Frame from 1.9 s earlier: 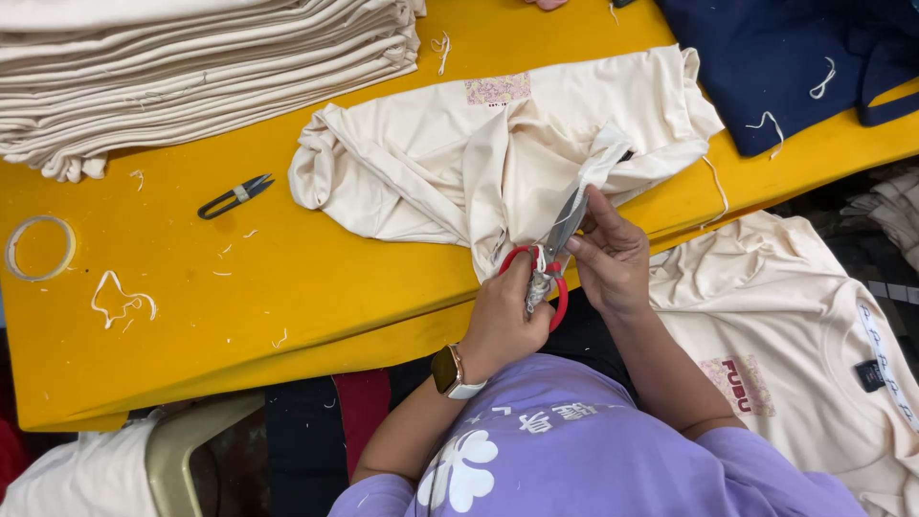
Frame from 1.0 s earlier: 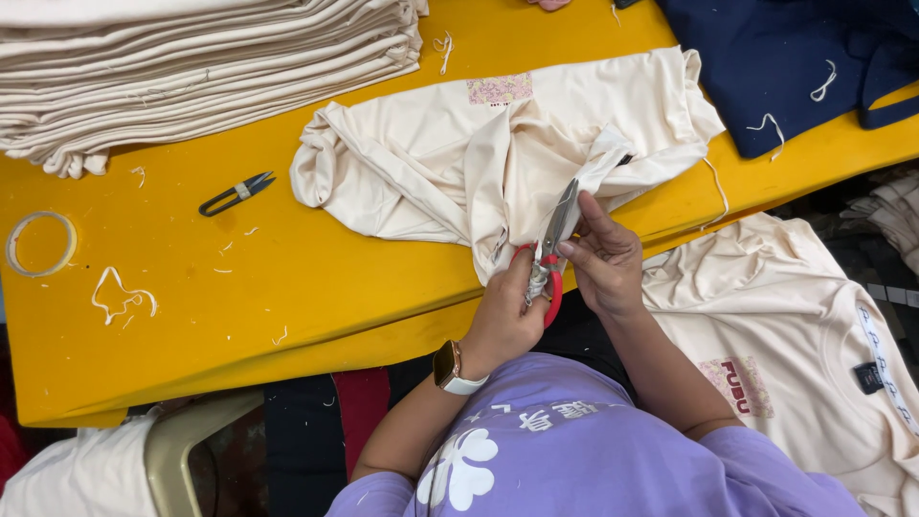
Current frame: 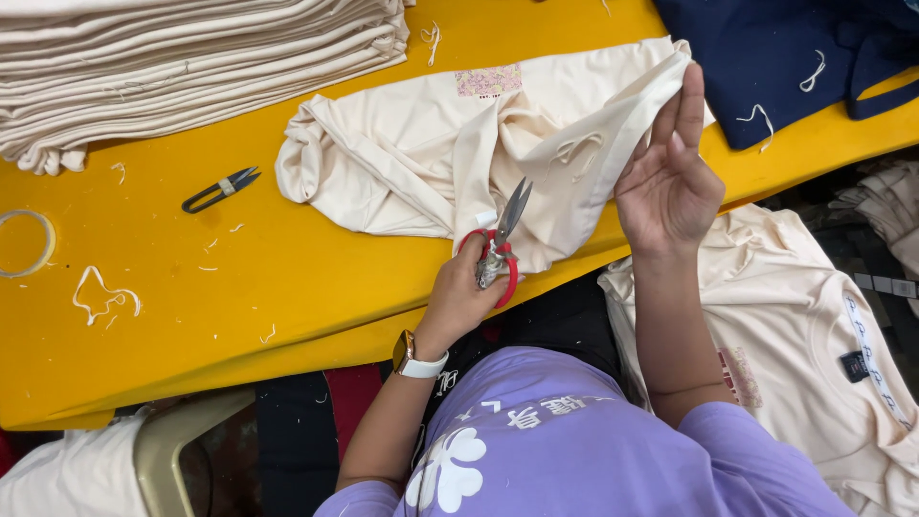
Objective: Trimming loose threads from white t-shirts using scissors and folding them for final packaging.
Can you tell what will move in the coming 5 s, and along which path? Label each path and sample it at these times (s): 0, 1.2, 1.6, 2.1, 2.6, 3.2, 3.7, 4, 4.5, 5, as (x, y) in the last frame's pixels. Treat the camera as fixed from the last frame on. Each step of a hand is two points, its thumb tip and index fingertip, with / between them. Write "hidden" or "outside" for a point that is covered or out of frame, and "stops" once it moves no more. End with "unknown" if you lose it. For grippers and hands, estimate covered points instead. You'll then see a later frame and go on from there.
red-handled scissors: (498, 244) (407, 254) (381, 254) (340, 255) (326, 256) (377, 240) (507, 251) (523, 283) (489, 268) (487, 281)
left hand: (510, 277)/(500, 251) (450, 289)/(434, 270) (426, 291)/(410, 271) (390, 286)/(372, 268) (376, 285)/(358, 267) (420, 250)/(402, 243) (518, 278)/(504, 257) (527, 309)/(512, 288) (519, 298)/(501, 278) (511, 309)/(495, 291)
right hand: (669, 143)/(694, 73) (775, 86)/(801, 24) (772, 86)/(802, 14) (757, 95)/(790, 6) (750, 110)/(783, 16) (513, 252)/(520, 238) (552, 242)/(546, 195) (566, 225)/(581, 226) (573, 218)/(607, 174) (573, 214)/(610, 157)

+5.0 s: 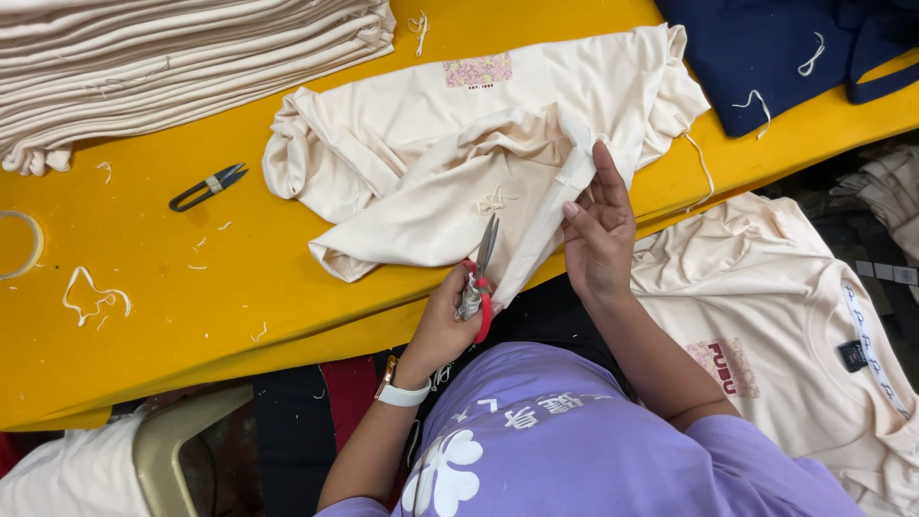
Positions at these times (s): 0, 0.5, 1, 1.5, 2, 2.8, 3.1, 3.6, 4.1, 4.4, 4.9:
red-handled scissors: (478, 277) (464, 290) (413, 299) (441, 281) (408, 223) (441, 157) (477, 263) (489, 257) stops
cream t-shirt with pink print: (485, 155) (483, 157) (478, 160) (481, 160) (480, 164) (471, 117) (465, 119) (458, 121) stops
left hand: (502, 305)/(486, 287) (475, 319)/(466, 299) (421, 332)/(414, 311) (458, 315)/(444, 287) (429, 246)/(397, 215) (458, 206)/(439, 144) (474, 301)/(466, 275) (483, 293)/(480, 266) stops
right hand: (564, 208)/(600, 149) (570, 207)/(605, 151) (601, 180)/(635, 98) (556, 183)/(581, 124) (597, 185)/(612, 115) (534, 221)/(560, 156) (518, 224)/(546, 161) (518, 227)/(541, 164) (523, 216)/(540, 163) (521, 218)/(537, 167) (517, 222)/(535, 164)

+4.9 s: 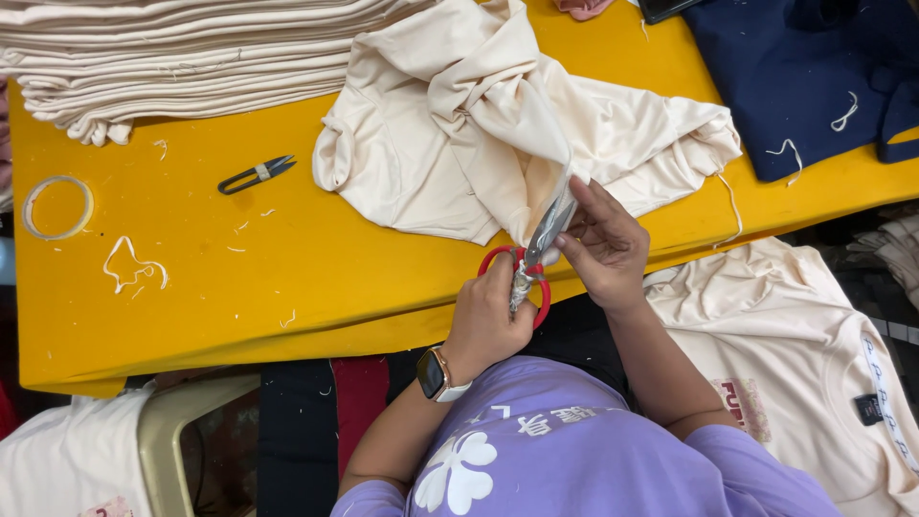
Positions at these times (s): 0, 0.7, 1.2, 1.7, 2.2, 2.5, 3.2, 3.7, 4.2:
right hand: (556, 237)/(581, 184) (562, 233)/(580, 192) (548, 241)/(572, 187) (547, 239)/(572, 181) (546, 236)/(564, 183) (543, 240)/(562, 185) (537, 234)/(555, 181) stops

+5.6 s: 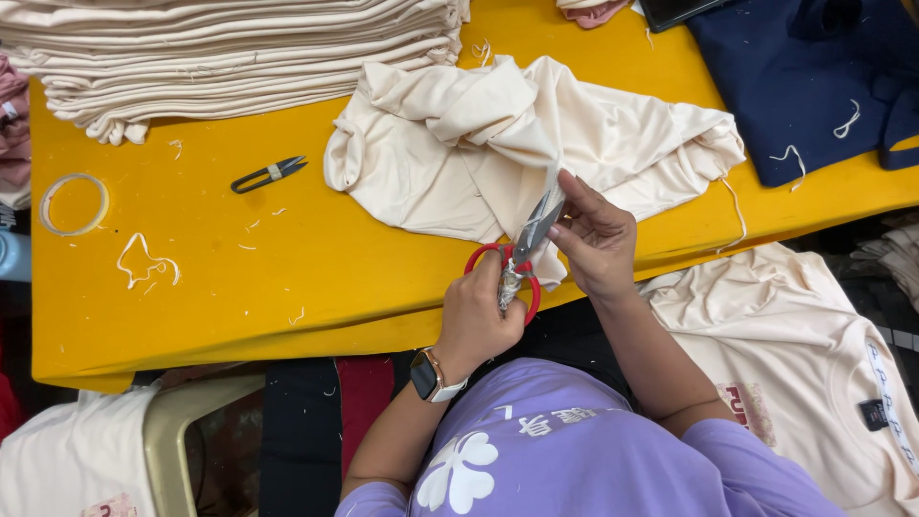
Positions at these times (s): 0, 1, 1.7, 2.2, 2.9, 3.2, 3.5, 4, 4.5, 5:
left hand: (512, 300)/(510, 271) (513, 299)/(513, 273) (513, 297)/(516, 264) (516, 296)/(518, 265) (514, 299)/(515, 265) (524, 296)/(519, 259) (515, 297)/(516, 264) (525, 294)/(523, 257) (515, 300)/(510, 270) (516, 303)/(512, 272)

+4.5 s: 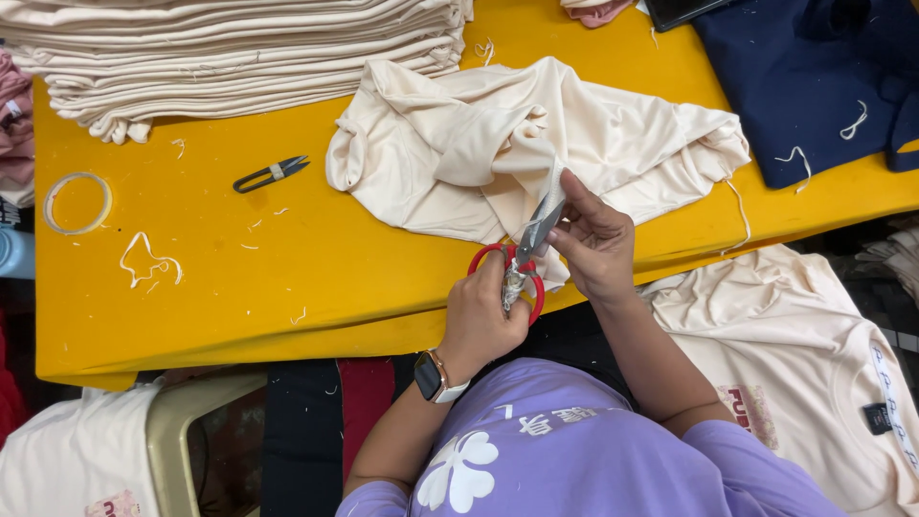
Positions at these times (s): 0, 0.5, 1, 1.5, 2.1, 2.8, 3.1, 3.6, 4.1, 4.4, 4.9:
right hand: (543, 235)/(568, 177) (550, 232)/(572, 180) (557, 223)/(574, 184) (540, 237)/(561, 173) (541, 234)/(560, 179) (535, 233)/(556, 177) (535, 234)/(559, 175) (535, 229)/(549, 164) (539, 226)/(558, 160) (537, 231)/(558, 168) (553, 221)/(566, 180)

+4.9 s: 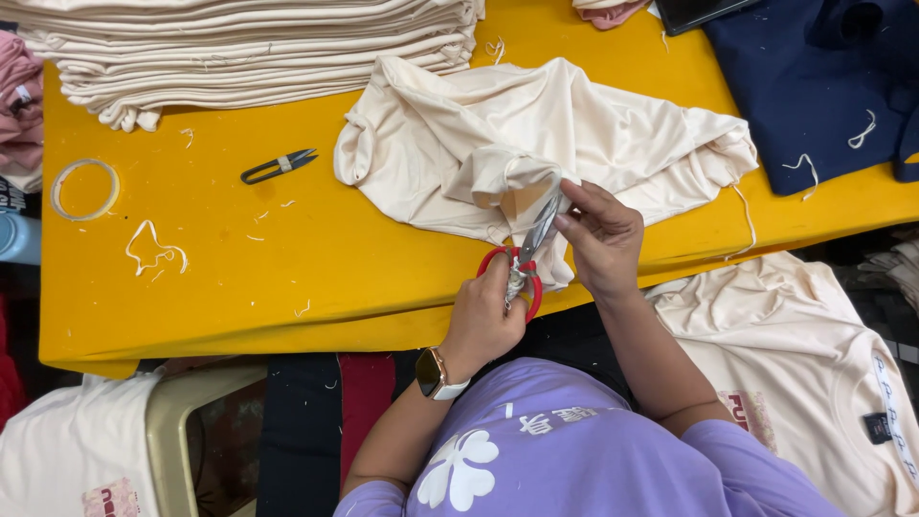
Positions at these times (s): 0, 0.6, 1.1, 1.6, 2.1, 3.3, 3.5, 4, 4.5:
red-handled scissors: (523, 263) (523, 266) (528, 261) (532, 257) (531, 257) (536, 245) (535, 239) (427, 219) (258, 256)
left hand: (515, 299)/(516, 273) (514, 302)/(517, 277) (524, 296)/(524, 266) (530, 294)/(527, 257) (532, 290)/(531, 254) (535, 285)/(535, 252) (541, 278)/(538, 241) (440, 246)/(420, 207) (469, 232)/(493, 191)
right hand: (560, 221)/(575, 180) (567, 226)/(579, 190) (555, 227)/(581, 172) (551, 231)/(577, 171) (553, 232)/(579, 179) (549, 242)/(575, 189) (549, 242)/(572, 196) (554, 230)/(577, 176) (492, 225)/(501, 191)

